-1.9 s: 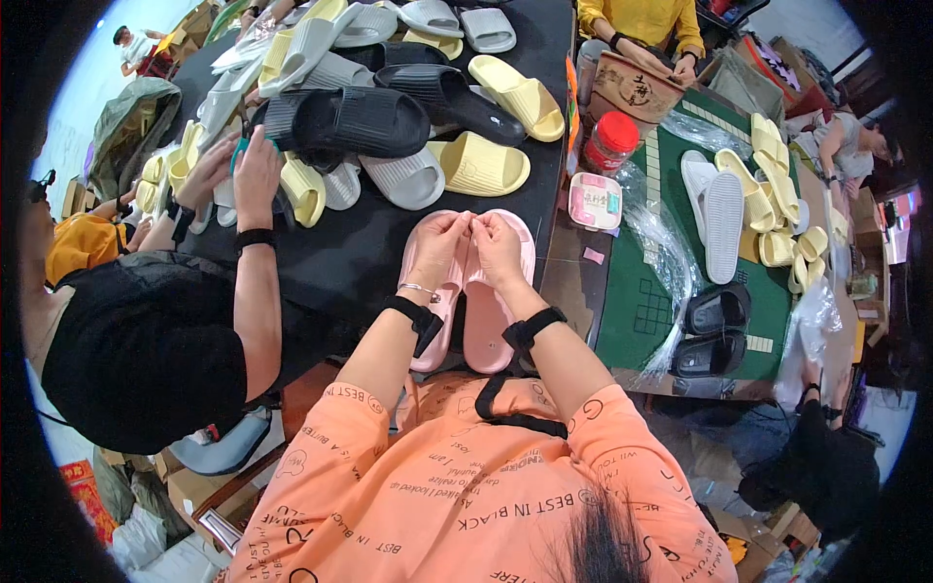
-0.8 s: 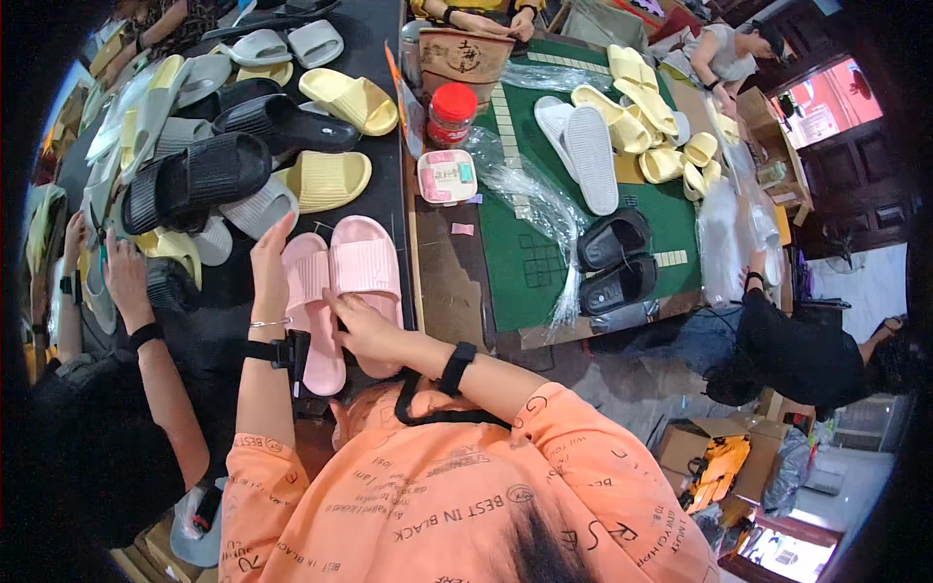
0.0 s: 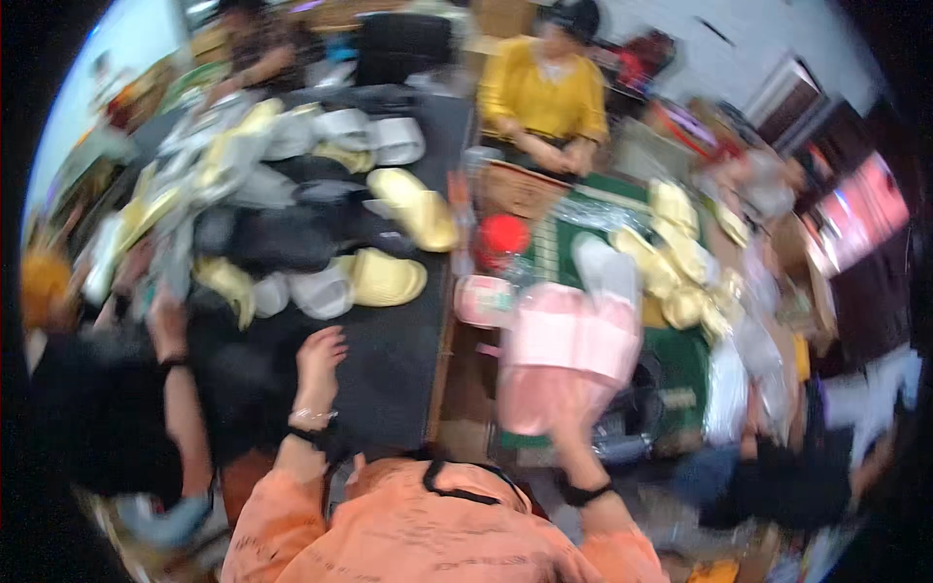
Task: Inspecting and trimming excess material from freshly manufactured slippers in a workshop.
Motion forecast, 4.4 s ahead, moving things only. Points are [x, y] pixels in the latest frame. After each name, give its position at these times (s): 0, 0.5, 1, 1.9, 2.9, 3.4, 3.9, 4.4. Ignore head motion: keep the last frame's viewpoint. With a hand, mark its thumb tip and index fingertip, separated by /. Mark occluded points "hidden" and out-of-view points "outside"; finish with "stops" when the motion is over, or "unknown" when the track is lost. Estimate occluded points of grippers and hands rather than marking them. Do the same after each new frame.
pair of pink slippers: [569, 357] [645, 394] stops
black ribbed slipper: [241, 233] [241, 233] [243, 233] [406, 381] [327, 366] [334, 363] stops
black ribbed slipper: [292, 238] [292, 238] [311, 225] [463, 329] [390, 344] stops
thin clear plastic tie: hidden hidden hidden hidden hidden [572, 433] [523, 429] [539, 431]
left hand: [337, 335]/[341, 325] [286, 244]/[288, 254] [292, 242]/[296, 241] [370, 394]/[373, 374] [331, 297]/[325, 283] [433, 418]/[439, 414] [509, 432]/[512, 427] [503, 440]/[499, 449]
right hand: [508, 417]/[506, 419] [654, 385]/[658, 374] [639, 390]/[653, 376] [482, 349]/[485, 330] [411, 344]/[434, 319] [568, 440]/[572, 433] [538, 444]/[539, 439] [573, 425]/[569, 413]

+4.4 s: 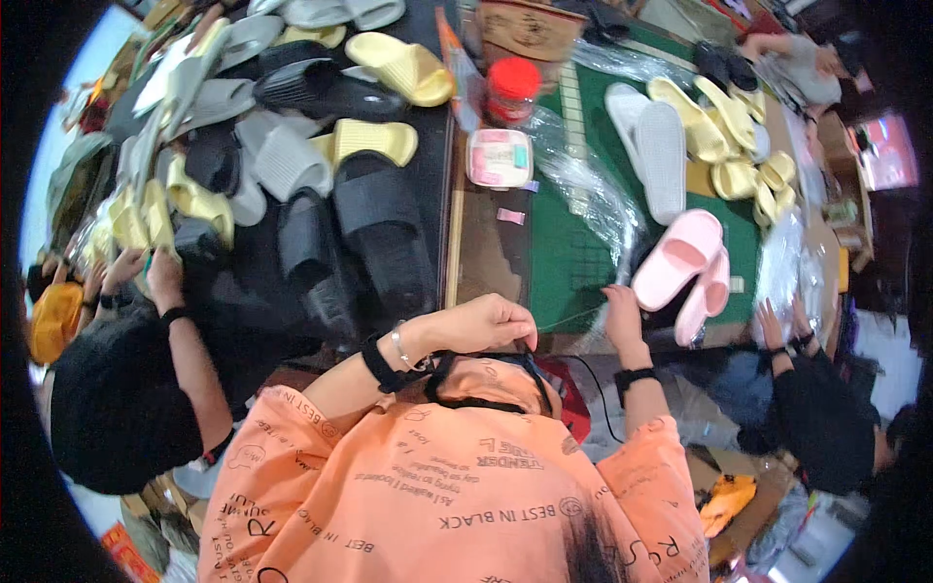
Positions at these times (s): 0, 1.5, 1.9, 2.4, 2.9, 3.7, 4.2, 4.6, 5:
black ribbed slipper: [315, 265] [277, 273] [249, 320] stops
black ribbed slipper: [385, 230] [385, 230] [385, 230] [385, 230] [381, 219] [348, 290] stops
thin clear plastic tie: [569, 315] [309, 245] [380, 264] [372, 271] [371, 194] [328, 186] [326, 190] [327, 204] [339, 198]
left hand: [522, 333]/[519, 345] [311, 201]/[313, 205] [323, 162]/[330, 166] [356, 175]/[353, 178] [361, 176]/[366, 180] [292, 179]/[325, 168] [305, 184]/[336, 175] [307, 197]/[337, 188] [339, 207]/[340, 199]
right hand: [608, 305]/[603, 291] [320, 279]/[317, 286] [438, 296]/[439, 292] [382, 276]/[383, 272] [371, 251]/[380, 236] [335, 178]/[334, 179] [329, 196]/[330, 194] [334, 212]/[336, 209] [339, 197]/[341, 199]

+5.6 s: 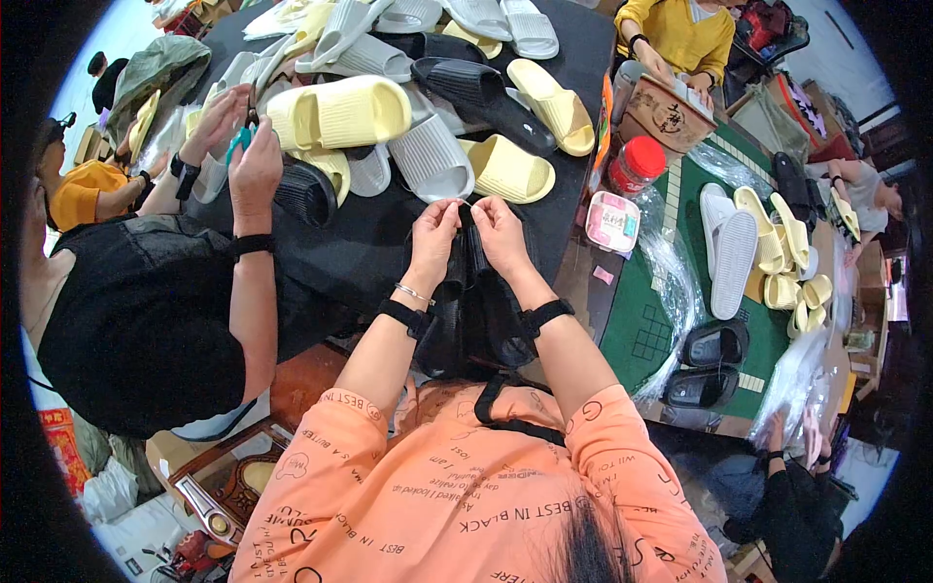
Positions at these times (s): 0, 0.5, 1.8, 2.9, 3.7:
black ribbed slipper: [443, 306] [443, 306] [460, 307] [708, 349] [729, 364]
black ribbed slipper: [500, 299] [500, 299] [507, 279] [737, 340] [740, 385]
yellow ribbed slipper: [309, 120] [309, 120] [309, 120] [316, 134] [583, 240]
yellow ribbed slipper: [357, 112] [357, 112] [357, 112] [351, 169] [511, 264]
left hand: [457, 205]/[463, 203] [458, 207]/[463, 202] [436, 206]/[449, 201] [370, 203]/[365, 195] [459, 277]/[471, 268]
right hand: [475, 208]/[477, 211] [474, 210]/[477, 214] [449, 323]/[450, 290] [728, 366]/[732, 363] [576, 277]/[570, 233]

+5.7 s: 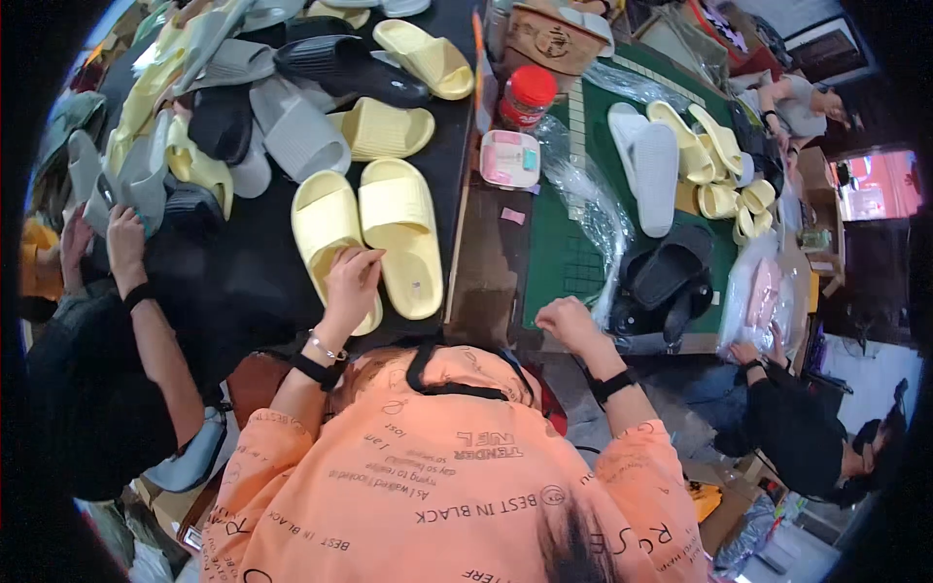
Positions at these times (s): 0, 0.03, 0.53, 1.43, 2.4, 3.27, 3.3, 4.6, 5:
yellow ribbed slipper: [332, 240] [332, 240] [332, 240] [332, 240] [346, 253] [343, 259] [344, 258] [349, 272] [349, 272]
thin clear plastic tie: [542, 319] [532, 316] [513, 257] [412, 268] [339, 229] [337, 234] [338, 233] [393, 202] [405, 201]
left hand: [375, 265]/[379, 255] [377, 265]/[381, 257] [376, 264]/[380, 254] [410, 273]/[407, 276] [347, 185]/[347, 189] [342, 194]/[341, 202] [343, 194]/[344, 202] [379, 173]/[382, 182] [401, 174]/[405, 182]
right hand: [542, 324]/[545, 324] [535, 320]/[537, 318] [521, 261]/[518, 254] [410, 279]/[412, 280] [335, 245]/[328, 244] [332, 248]/[331, 258] [333, 250]/[331, 259] [402, 257]/[408, 225] [400, 259]/[400, 226]

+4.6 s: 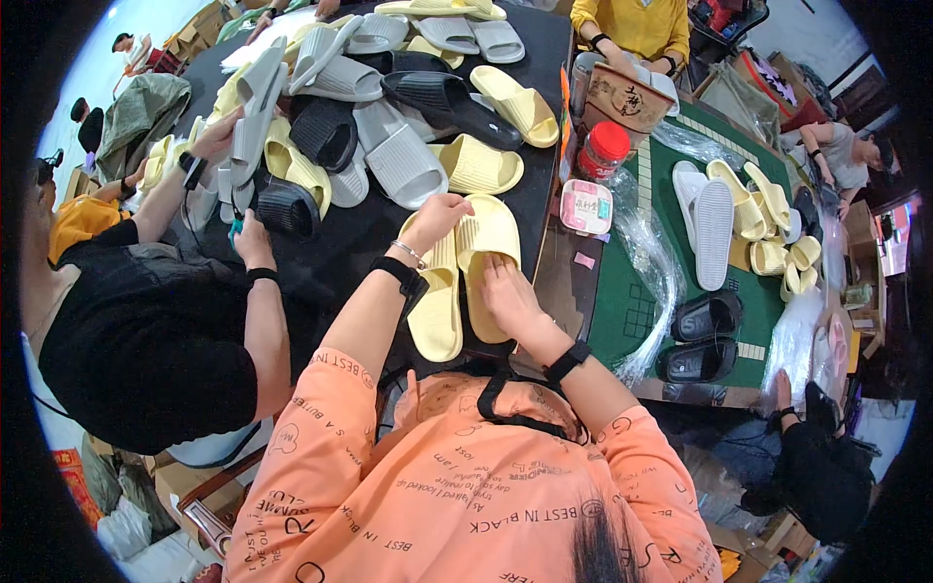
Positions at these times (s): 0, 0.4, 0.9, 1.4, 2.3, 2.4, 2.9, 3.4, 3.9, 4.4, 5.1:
yellow ribbed slipper: [490, 259] [488, 260] [483, 278] [483, 278] [483, 278] [483, 278] [483, 278] [483, 278] [483, 278] [492, 271] [749, 334]
yellow ribbed slipper: [434, 289] [434, 289] [434, 289] [434, 289] [434, 289] [434, 289] [434, 289] [434, 289] [434, 289] [433, 287] [704, 305]
thin clear plastic tie: [478, 233] [488, 234] [472, 207] [464, 208] [465, 209] [465, 209] [464, 209] [471, 215] [468, 215] hidden hidden
left hand: [467, 205]/[469, 214] [488, 209]/[489, 217] [467, 205]/[476, 208] [457, 206]/[463, 203] [458, 207]/[465, 205] [457, 207]/[465, 205] [457, 209]/[463, 207] [468, 215]/[473, 216] [465, 217]/[470, 218] [451, 217]/[460, 215] [453, 252]/[454, 242]
right hand: [481, 284]/[490, 256] [478, 286]/[481, 257] [485, 210]/[484, 201] [475, 214]/[474, 214] [471, 215]/[471, 216] [472, 216]/[472, 216] [472, 217]/[471, 216] [475, 219]/[472, 220] [473, 225]/[476, 222] [489, 273]/[510, 232] [758, 338]/[757, 328]

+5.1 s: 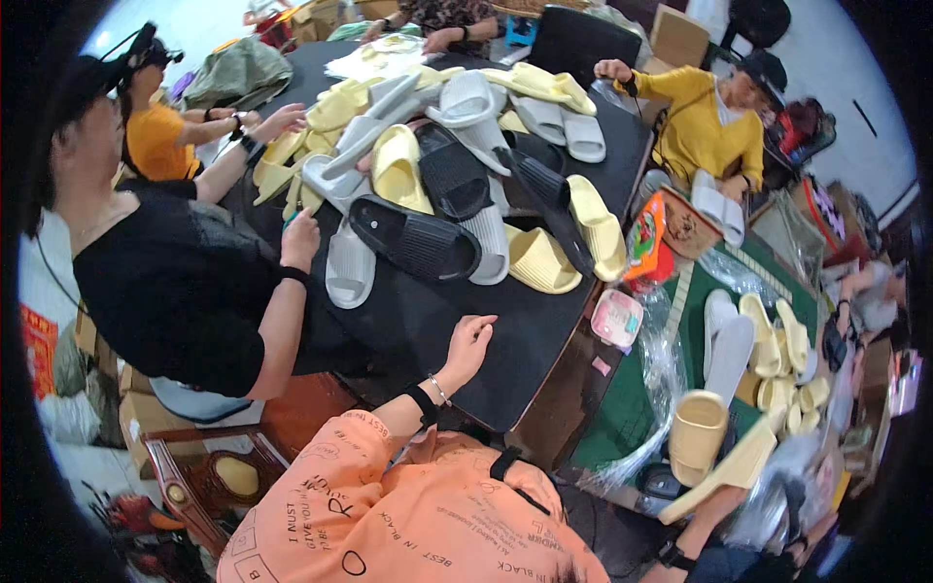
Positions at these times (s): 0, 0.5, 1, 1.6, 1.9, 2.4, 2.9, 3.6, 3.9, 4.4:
yellow ribbed slipper: [725, 469] [741, 460] [737, 456] [737, 456] [737, 456] [737, 456] hidden hidden hidden hidden
yellow ribbed slipper: [697, 434] [726, 475] [728, 462] [728, 462] [728, 462] [728, 462] hidden hidden hidden hidden
light gray ribbed slipper: hidden [360, 139] [360, 139] [360, 140] [383, 121] [539, 310] [516, 339] [445, 346] [477, 332] [475, 330]
light gray ribbed slipper: hidden [387, 104] [387, 104] [387, 101] [423, 56] [627, 321] [589, 363] [522, 332] [532, 342] [532, 342]
left hand: [490, 327]/[494, 318] [451, 290]/[454, 281] [383, 184]/[380, 177] [324, 162]/[338, 160] [362, 160]/[371, 152] [479, 334]/[488, 312] [515, 258]/[525, 239] [426, 356]/[415, 313] [455, 329]/[450, 293] [447, 342]/[429, 309]
right hand: [740, 473]/[743, 464] [757, 450]/[761, 443] [748, 450]/[754, 442] [691, 477]/[694, 470] [671, 413]/[678, 400] [631, 350]/[643, 340] [610, 382]/[608, 370] [484, 377]/[510, 349] [594, 417]/[599, 406] [554, 441]/[558, 430]

